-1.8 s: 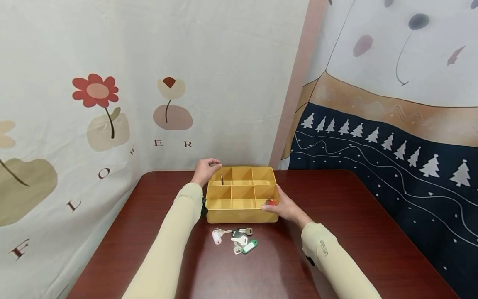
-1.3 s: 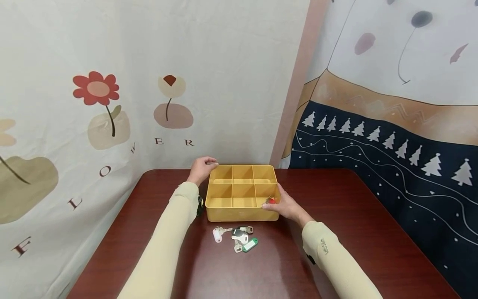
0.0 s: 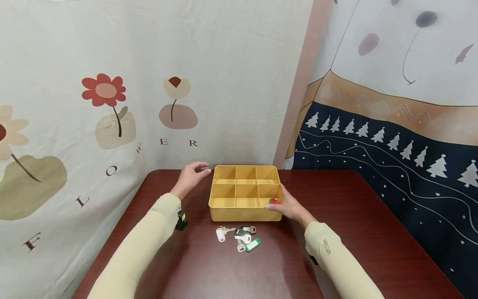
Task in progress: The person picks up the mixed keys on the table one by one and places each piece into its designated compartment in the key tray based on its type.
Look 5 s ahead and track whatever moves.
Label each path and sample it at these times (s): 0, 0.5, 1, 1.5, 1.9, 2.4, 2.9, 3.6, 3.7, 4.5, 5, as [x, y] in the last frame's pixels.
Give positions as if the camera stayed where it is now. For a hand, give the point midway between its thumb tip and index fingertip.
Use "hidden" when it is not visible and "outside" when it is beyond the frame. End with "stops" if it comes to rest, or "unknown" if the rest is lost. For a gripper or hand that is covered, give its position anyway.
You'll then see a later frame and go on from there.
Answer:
key with white tag: [222, 233] [222, 233] [222, 233] [222, 233] [222, 233] [222, 233] [222, 234] [222, 235] [223, 235] [224, 226] [225, 209]
left hand: [203, 168] [192, 179] [191, 193] [196, 209] [204, 221] [210, 229] [213, 230] [213, 232] [213, 231] [216, 220] [218, 207]

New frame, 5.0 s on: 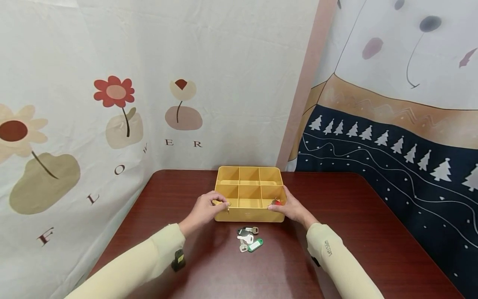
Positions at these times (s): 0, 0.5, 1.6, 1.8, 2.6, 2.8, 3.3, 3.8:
key with white tag: [228, 208] [235, 194] [244, 172] [246, 170] [249, 170] [249, 170] hidden hidden
left hand: [222, 206] [228, 189] [238, 167] [240, 165] stops

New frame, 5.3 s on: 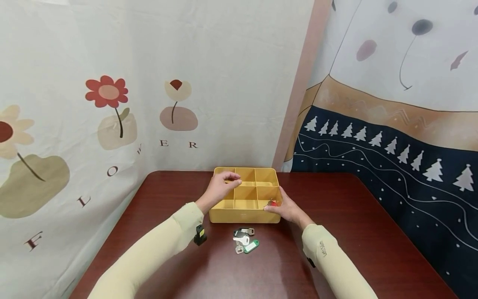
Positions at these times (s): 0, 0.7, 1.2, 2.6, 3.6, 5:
key with black tag: [241, 238] [241, 238] [241, 238] [243, 239] [246, 241] [242, 212]
left hand: [235, 181] [232, 199] [231, 216] [239, 238] [241, 239] [236, 205]

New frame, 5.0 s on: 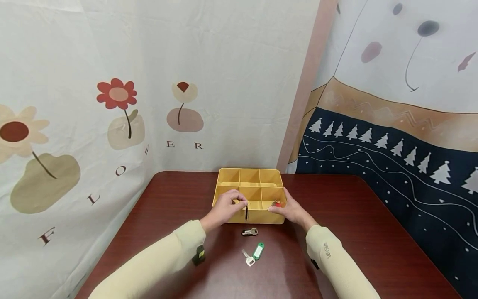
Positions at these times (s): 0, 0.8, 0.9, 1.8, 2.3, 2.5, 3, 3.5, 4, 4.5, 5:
key with black tag: [246, 212] [247, 194] [247, 193] [248, 195] [253, 206] stops
left hand: [241, 205] [242, 187] [242, 186] [244, 187] [244, 186] [243, 186] [243, 186] [244, 188] [245, 195] [244, 205] [244, 218]

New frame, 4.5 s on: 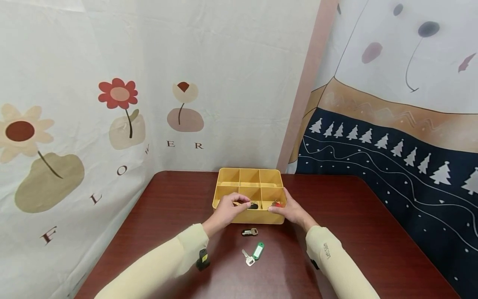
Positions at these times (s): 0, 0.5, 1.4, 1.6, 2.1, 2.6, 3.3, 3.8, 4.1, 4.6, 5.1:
key with black tag: [249, 232] [249, 232] [253, 232] [253, 232] [253, 233] [252, 230] [254, 234] [253, 236] [254, 231] [254, 217] [251, 200]
left hand: [244, 204] [244, 218] [249, 234] [248, 234] [250, 237] [251, 232] [251, 237] [249, 233] [249, 227] [248, 213] [246, 195]

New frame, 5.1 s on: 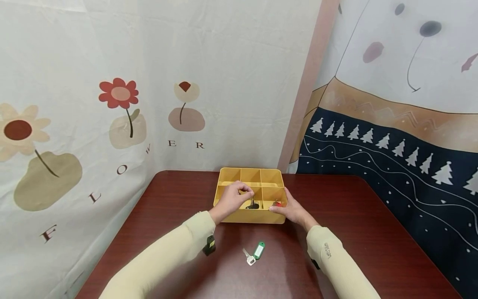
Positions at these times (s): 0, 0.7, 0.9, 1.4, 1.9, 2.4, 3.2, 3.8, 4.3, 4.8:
left hand: [247, 195] [247, 185] [247, 185] [246, 184] [246, 186] [245, 193] [245, 223] [246, 250] [247, 258] [247, 259]

